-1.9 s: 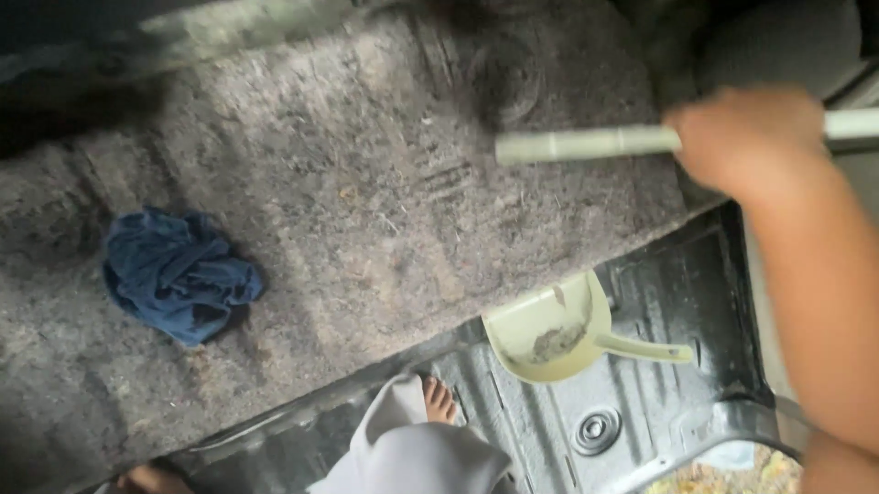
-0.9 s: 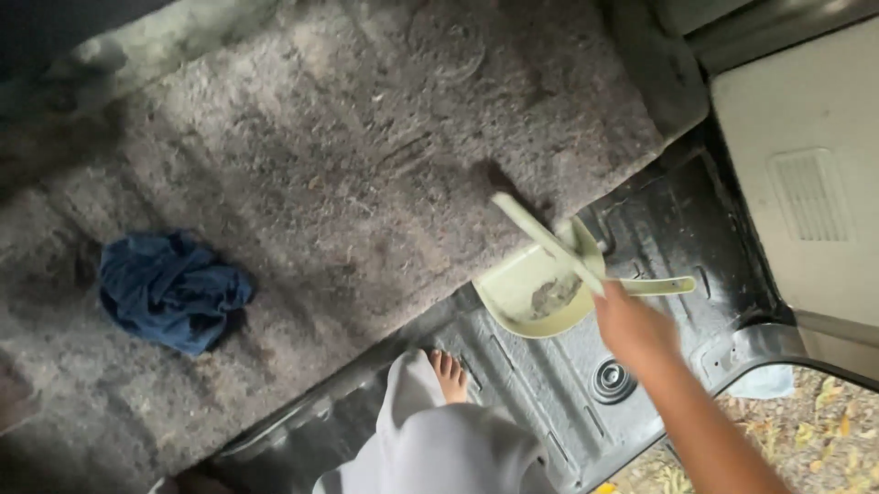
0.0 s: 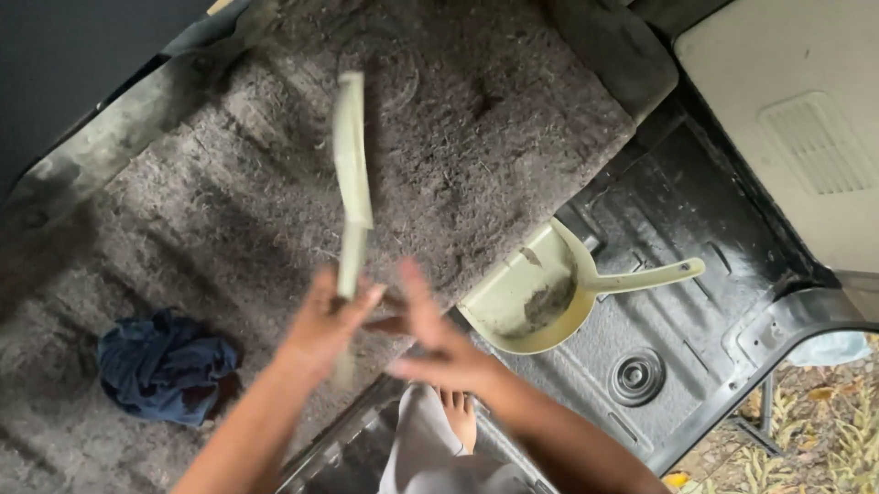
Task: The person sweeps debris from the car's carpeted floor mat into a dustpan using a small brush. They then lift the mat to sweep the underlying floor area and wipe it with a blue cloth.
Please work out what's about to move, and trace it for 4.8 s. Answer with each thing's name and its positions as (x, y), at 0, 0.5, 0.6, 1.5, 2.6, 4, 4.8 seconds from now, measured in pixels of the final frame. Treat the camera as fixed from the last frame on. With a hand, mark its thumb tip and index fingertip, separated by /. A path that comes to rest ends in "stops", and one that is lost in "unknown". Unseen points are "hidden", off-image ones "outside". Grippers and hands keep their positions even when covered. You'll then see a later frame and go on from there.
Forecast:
pale green hand brush: (356, 213) (340, 182) (414, 229) (368, 241) (513, 248) (548, 238) (512, 245)
pale green plastic dustpan: (536, 294) (534, 297) (532, 297) (554, 283) (569, 262) (577, 265) (569, 264)
left hand: (385, 285)/(365, 284) (315, 225)/(292, 244) (379, 278)/(360, 280) (338, 304)/(293, 295) (478, 292)/(459, 295) (510, 276)/(506, 277) (467, 288)/(467, 291)
right hand: (382, 367)/(395, 249) (623, 299)/(618, 264) (618, 299)/(618, 281) (646, 297)/(647, 293) (650, 250)/(648, 236) (655, 262)/(658, 242) (649, 262)/(652, 239)

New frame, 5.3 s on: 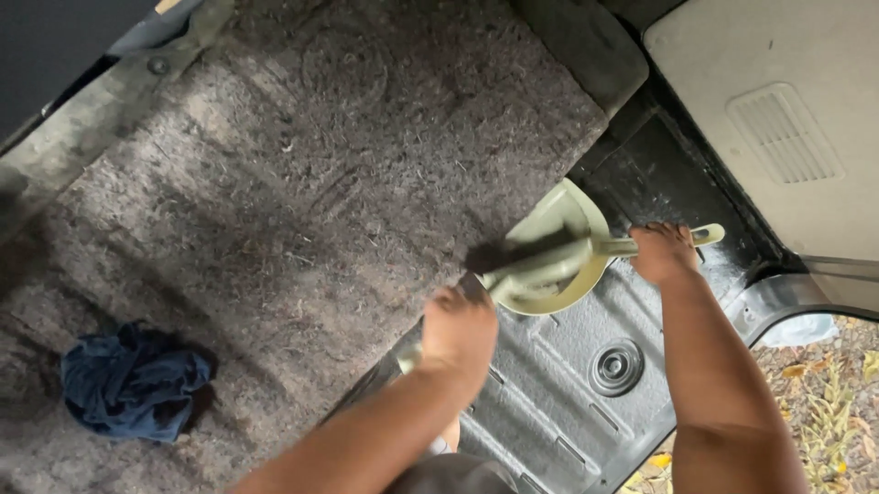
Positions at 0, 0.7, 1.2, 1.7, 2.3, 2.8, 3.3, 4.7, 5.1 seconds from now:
pale green hand brush: (508, 279) (521, 277) (300, 170) (240, 175) (203, 192) (363, 225) (344, 203) (373, 227) (414, 208)
pale green plastic dustpan: (560, 244) (552, 248) (564, 264) (569, 279) (596, 234) (511, 112) (413, 134) (356, 105) (375, 109)
left hand: (469, 311)/(466, 313) (470, 322)/(455, 311) (271, 239)/(256, 263) (224, 240)/(207, 258) (196, 262)/(182, 287) (365, 299)/(368, 262) (354, 278)/(375, 284) (363, 299)/(350, 299) (397, 309)/(384, 309)
right hand: (629, 255)/(633, 232) (632, 256)/(628, 242) (655, 281)/(658, 275) (622, 323)/(630, 308) (599, 298)/(614, 299) (484, 287)/(511, 257) (369, 280)/(373, 275) outside (423, 258)/(386, 267)

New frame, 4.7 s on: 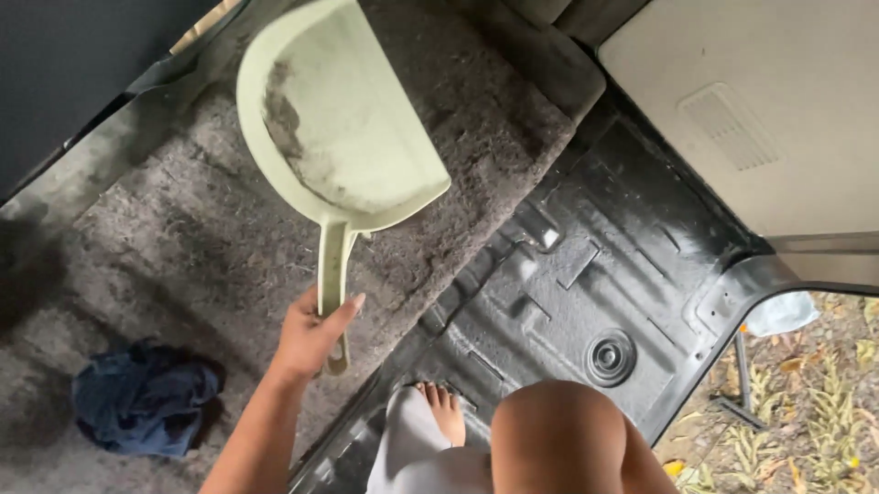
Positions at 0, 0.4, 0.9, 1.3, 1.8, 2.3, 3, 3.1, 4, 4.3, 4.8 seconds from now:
pale green hand brush: (361, 236) (398, 213) (452, 180) (640, 121) (599, 83) (512, 62) (309, 139) (354, 88) (321, 83) (388, 38) (390, 36)
pale green plastic dustpan: (339, 126) (356, 125) (307, 127) (297, 200) (250, 203) (238, 214) (208, 265) (206, 262) (206, 211) (200, 213) (187, 214)
left hand: (357, 303)/(344, 305) (388, 304)/(376, 306) (361, 300)/(360, 289) (312, 332)/(302, 330) (287, 340)/(283, 337) (281, 350)/(273, 363) (260, 379)/(256, 381) (254, 377)/(245, 372) (241, 311)/(238, 309) (236, 309)/(237, 310) (218, 313)/(220, 316)
right hand: (625, 445)/(600, 469) (408, 252)/(376, 267) (431, 234)/(431, 225) (653, 158)/(664, 142) (619, 126)/(621, 110) (545, 90)/(540, 82) (366, 145)/(369, 148) (394, 102)/(408, 118) (359, 97)/(360, 93) (414, 57)/(420, 55) (415, 58)/(427, 61)

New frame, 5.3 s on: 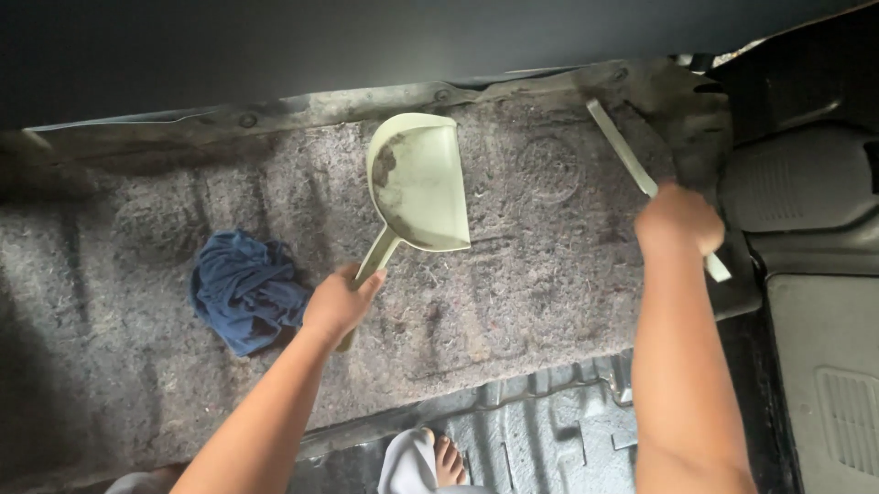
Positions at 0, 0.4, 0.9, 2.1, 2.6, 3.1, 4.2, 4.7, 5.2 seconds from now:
pale green hand brush: (643, 178) (616, 181) (601, 183) (642, 252) (591, 285) (574, 301) (597, 305) (507, 302) (522, 272)
pale green plastic dustpan: (418, 185) (418, 187) (417, 187) (421, 224) (420, 253) stops
left hand: (385, 273)/(369, 274) (389, 274)/(374, 277) (391, 279)/(374, 281) (394, 327)/(378, 326) (391, 353)/(374, 367) (391, 353)/(371, 368) (393, 355)/(369, 374) stops
right hand: (654, 200)/(654, 205) (638, 213)/(632, 197) (628, 220)/(622, 202) (642, 291)/(651, 289) (606, 332)/(611, 329) (598, 351)/(601, 337) (615, 357)/(623, 348) (536, 349)/(537, 334) (552, 313)/(548, 304)

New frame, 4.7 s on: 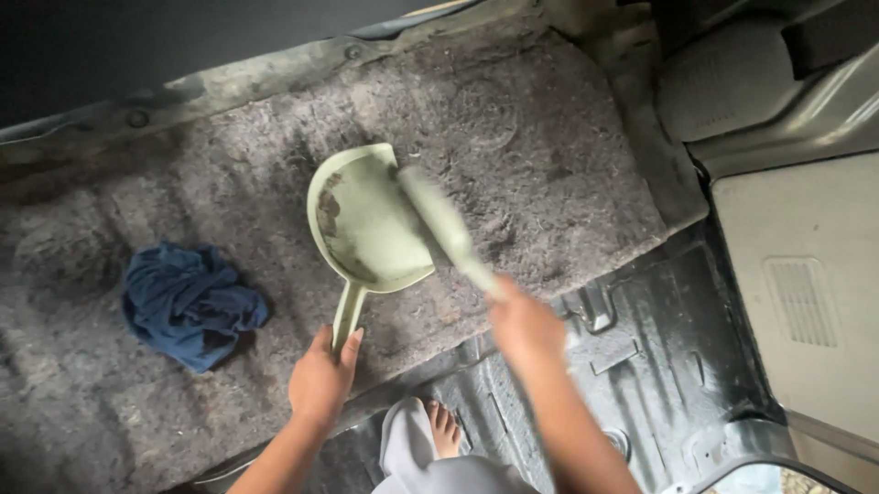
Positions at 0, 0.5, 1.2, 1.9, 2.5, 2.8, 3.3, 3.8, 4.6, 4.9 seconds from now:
pale green hand brush: (464, 257) (473, 223) (522, 128) (456, 161) (486, 142) (438, 150) (417, 147) (415, 146) (442, 224) (473, 226)
pale green plastic dustpan: (368, 222) (370, 222) (341, 167) (327, 152) (327, 155) (324, 153) (321, 150) (321, 152) (329, 173) (346, 204)
left hand: (357, 332)/(339, 353) (357, 333)/(338, 356) (341, 272)/(323, 275) (330, 256)/(313, 260) (324, 257)/(307, 260) (324, 255)/(304, 259) (323, 255)/(302, 259) (319, 256)/(302, 259) (327, 283)/(307, 289) (348, 315)/(329, 321)
right hand: (500, 297)/(500, 282) (509, 258)/(505, 250) (548, 164)/(551, 155) (496, 180)/(492, 170) (507, 168)/(506, 160) (472, 178)/(468, 168) (457, 182)/(452, 170) (442, 184)/(444, 174) (465, 258)/(468, 245) (483, 272)/(489, 262)

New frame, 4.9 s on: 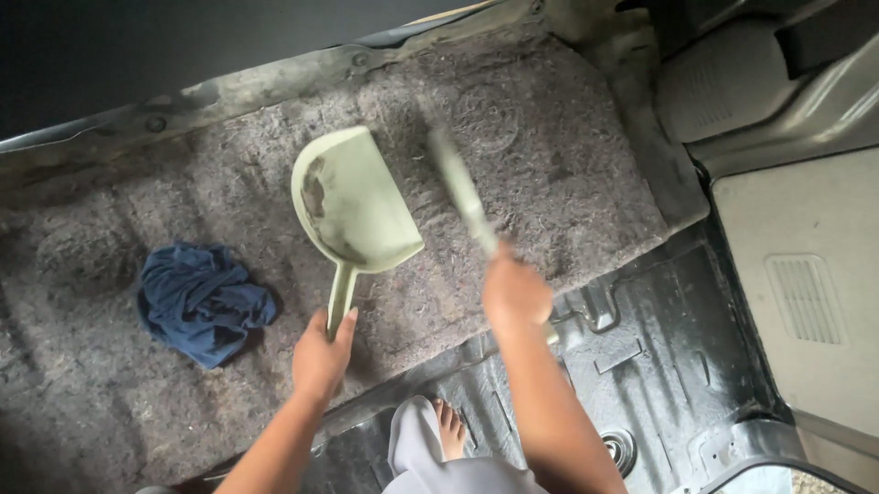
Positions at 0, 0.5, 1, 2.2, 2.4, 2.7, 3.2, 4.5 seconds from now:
pale green hand brush: (477, 222) (543, 252) (636, 268) (670, 274) (614, 289) (594, 281) (466, 291) (285, 205)
pale green plastic dustpan: (353, 203) (361, 218) (390, 258) (388, 258) (390, 258) (387, 255) (388, 256) (65, 279)
left hand: (355, 311)/(336, 317) (354, 328)/(340, 350) (380, 371)/(362, 389) (375, 368)/(359, 385) (376, 368)/(359, 383) (373, 366)/(356, 377) (370, 366)/(350, 384) outside/(12, 488)
right hand: (486, 267)/(492, 258) (552, 298)/(557, 290) (628, 305)/(636, 311) (666, 313)/(674, 316) (622, 326)/(626, 328) (613, 330)/(621, 319) (509, 343)/(511, 332) (343, 231)/(332, 198)

